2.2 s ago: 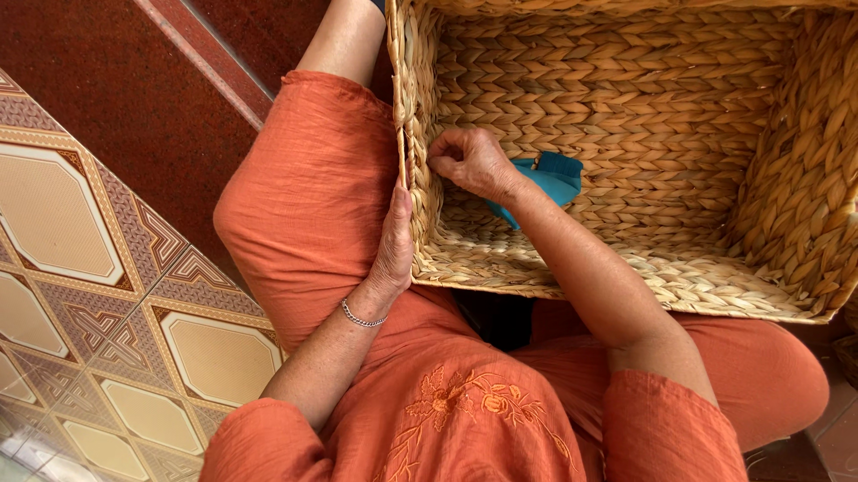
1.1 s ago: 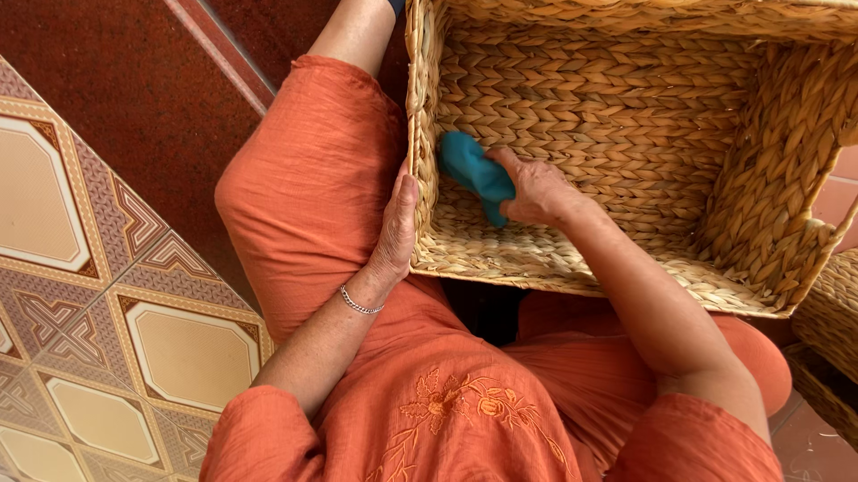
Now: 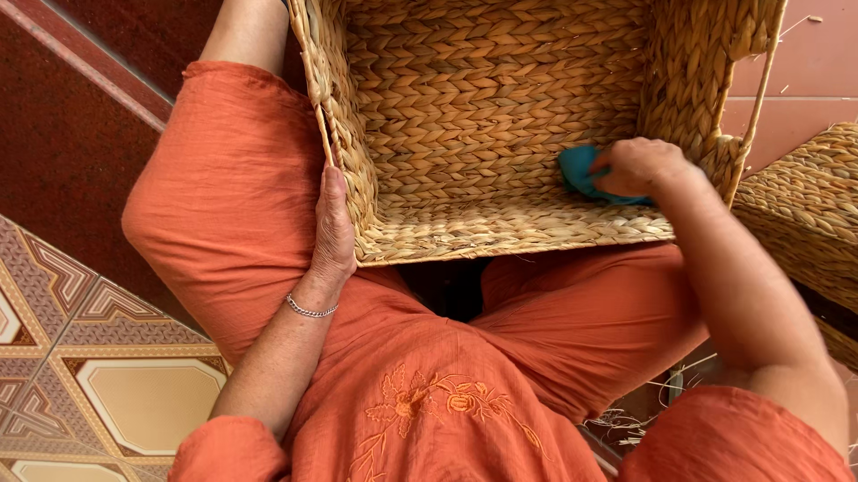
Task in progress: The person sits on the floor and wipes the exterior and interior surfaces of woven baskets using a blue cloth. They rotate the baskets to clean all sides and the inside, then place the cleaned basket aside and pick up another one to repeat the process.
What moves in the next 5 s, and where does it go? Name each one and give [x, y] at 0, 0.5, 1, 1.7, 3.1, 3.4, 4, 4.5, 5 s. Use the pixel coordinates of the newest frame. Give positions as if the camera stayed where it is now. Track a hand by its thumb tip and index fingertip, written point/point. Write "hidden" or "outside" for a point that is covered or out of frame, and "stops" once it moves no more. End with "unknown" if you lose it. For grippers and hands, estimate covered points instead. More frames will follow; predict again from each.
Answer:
blue cloth: [590, 175] [459, 209] [520, 194] outside [668, 136] [611, 124] [435, 39] [564, 34] [462, 47]
right hand: [581, 188]/[578, 175] [471, 231]/[460, 215] [531, 206]/[529, 205] [656, 69]/[644, 50] [629, 171]/[631, 164] [622, 125]/[622, 97] outside outside [476, 0]/[470, 2]

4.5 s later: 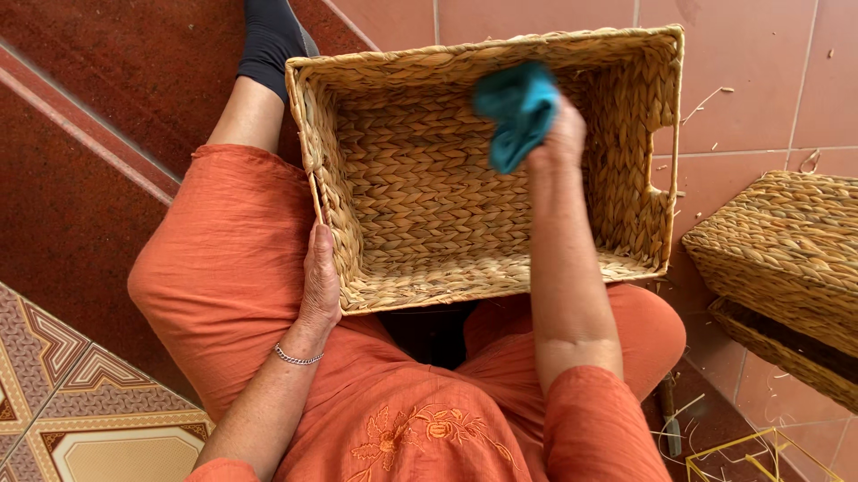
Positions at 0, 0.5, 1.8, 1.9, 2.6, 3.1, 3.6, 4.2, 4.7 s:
blue cloth: [517, 112] [434, 125] [461, 174] [461, 174] [501, 115] [463, 141] [393, 179] [547, 157] [486, 242]
right hand: [546, 86]/[540, 82] [442, 91]/[438, 92] [540, 110]/[536, 109] [488, 124]/[509, 106] [477, 151]/[508, 116] [484, 166]/[468, 125] [408, 212]/[407, 166] [538, 179]/[562, 159] [501, 237]/[466, 240]

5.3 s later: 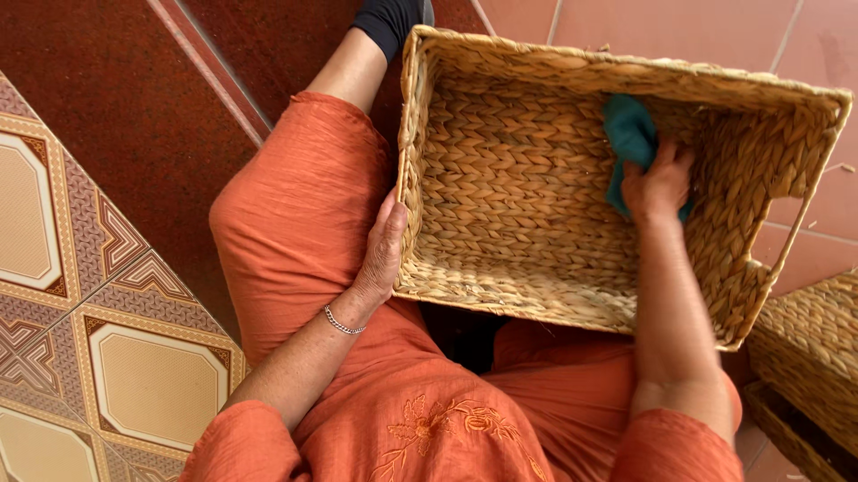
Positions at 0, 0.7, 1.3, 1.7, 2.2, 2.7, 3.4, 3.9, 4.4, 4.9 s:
blue cloth: [633, 147] [605, 136] [471, 174] [655, 165] [460, 184] [667, 154] [552, 175] [517, 159] [608, 243] [471, 173]
left hand: [399, 205]/[406, 179] [409, 194]/[412, 171] [408, 181]/[412, 159] [406, 172]/[414, 149] [403, 174]/[410, 152] [407, 183]/[415, 163] [409, 188]/[412, 167] [397, 206]/[407, 182] [403, 206]/[411, 180] [400, 213]/[407, 187]
right hand: [627, 154]/[665, 122] [600, 145]/[639, 116] [469, 195]/[476, 146] [628, 161]/[678, 138] [466, 209]/[467, 156] [644, 142]/[699, 135] [551, 202]/[551, 161] [488, 191]/[526, 149] [623, 238]/[598, 220] [488, 205]/[494, 163]

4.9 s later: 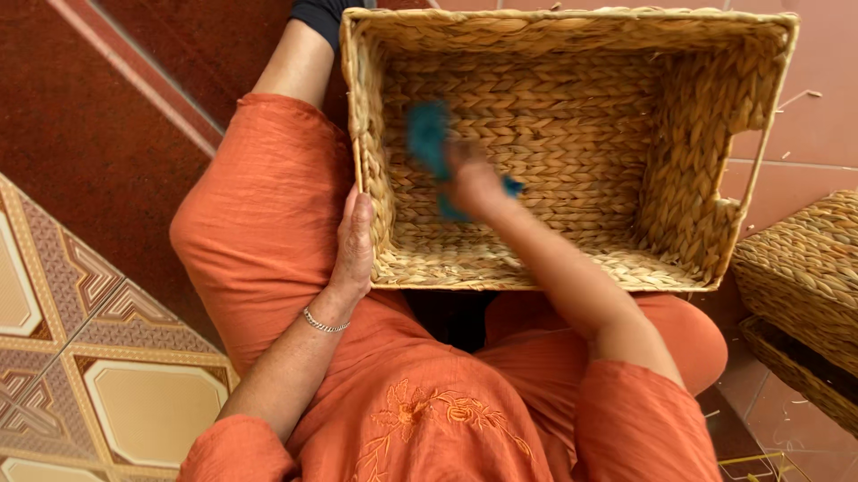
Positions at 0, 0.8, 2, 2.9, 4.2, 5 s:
rectangular woven basket: [552, 150] [550, 153] [503, 158] [475, 142] [475, 144] [500, 149]
blue cloth: [434, 150] [549, 103] [557, 204] [656, 280] [631, 230] [651, 170]
left hand: [363, 198]/[369, 173] [363, 197]/[371, 168] [462, 232]/[446, 175] [591, 244]/[630, 203] [573, 230]/[614, 182] [589, 186]/[621, 140]
right hand: [457, 180]/[456, 137] [530, 132]/[556, 73] [505, 175]/[524, 151] [643, 240]/[713, 202] [631, 239]/[702, 207] [653, 236]/[725, 199]

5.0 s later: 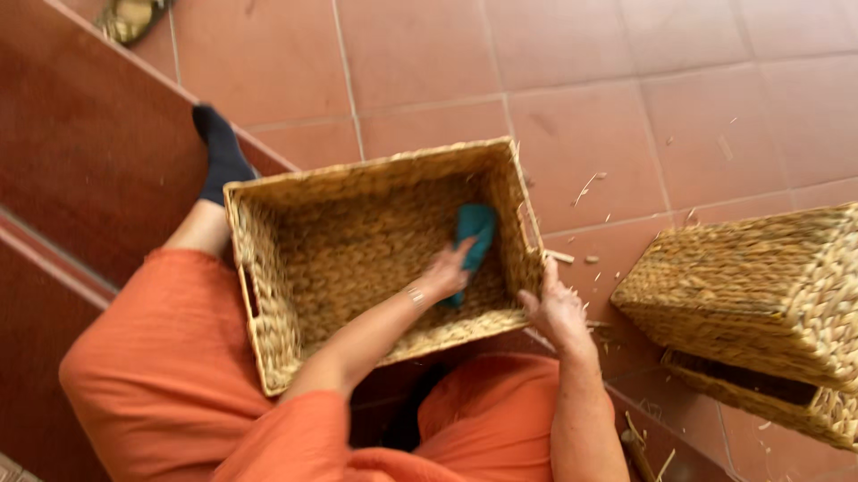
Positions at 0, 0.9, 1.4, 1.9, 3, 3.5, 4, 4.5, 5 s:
rectangular woven basket: [385, 261] [401, 249] [403, 252] [402, 254] [404, 253] [398, 253] [395, 258] [408, 240] [397, 237]
blue cloth: [471, 241] [415, 244] [394, 312] [394, 312] [394, 312] [394, 312] [394, 312] [371, 312] [393, 277]
left hand: [463, 272]/[472, 234] [399, 280]/[411, 253] [408, 285]/[410, 285] [406, 245]/[412, 236] [394, 239]/[396, 237] [401, 236]/[413, 226] [377, 269]/[374, 252] [287, 259]/[257, 237] [292, 262]/[259, 240]
right hand: [521, 295]/[554, 253] [522, 299]/[550, 257] [524, 305]/[554, 265] [522, 306]/[558, 265] [522, 305]/[559, 264] [523, 306]/[556, 263] [521, 282]/[555, 244] [408, 324]/[385, 287] [402, 287]/[408, 269]

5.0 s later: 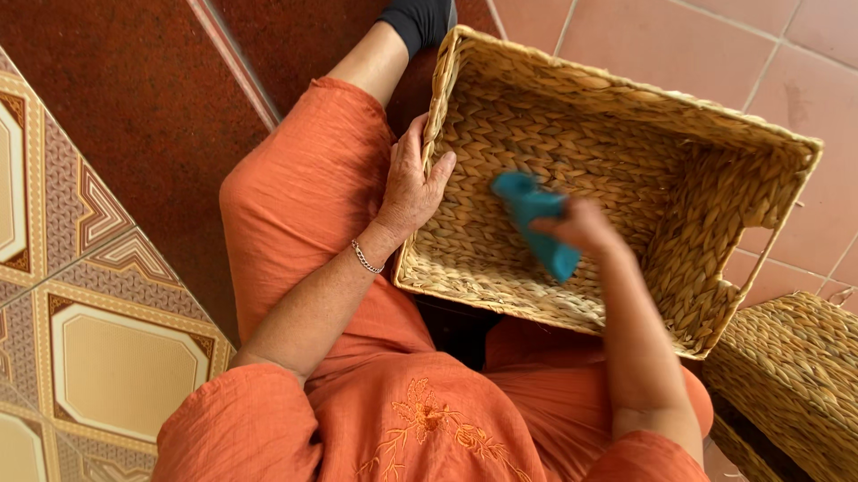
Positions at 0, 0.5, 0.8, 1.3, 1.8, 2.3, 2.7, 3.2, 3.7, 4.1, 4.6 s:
rectangular woven basket: [590, 198] [595, 200] [594, 201] [583, 200] [578, 204] [592, 233] [594, 336] [579, 264] [577, 265] [588, 255] [590, 254]
blue cloth: [538, 221] [581, 151] [467, 127] [588, 215] [674, 305] [790, 404] outside [436, 293] [802, 375] [444, 330] [604, 345]
left hand: [454, 157]/[431, 111] [448, 154]/[431, 118] [435, 145]/[429, 115] [434, 139]/[426, 108] [474, 286]/[472, 250] [505, 297]/[473, 283] [549, 263]/[507, 252] [447, 165]/[419, 160] [460, 147]/[409, 161] [452, 142]/[400, 157] [454, 122]/[406, 140]
right hand: [532, 230]/[543, 209] [558, 147]/[586, 122] [470, 158]/[468, 112] [564, 231]/[579, 224] [645, 294]/[668, 261] [773, 367]/[816, 373] [812, 359]/outside [448, 295]/[454, 267] [710, 321]/[781, 335] [470, 328]/[476, 308] [552, 324]/[588, 315]

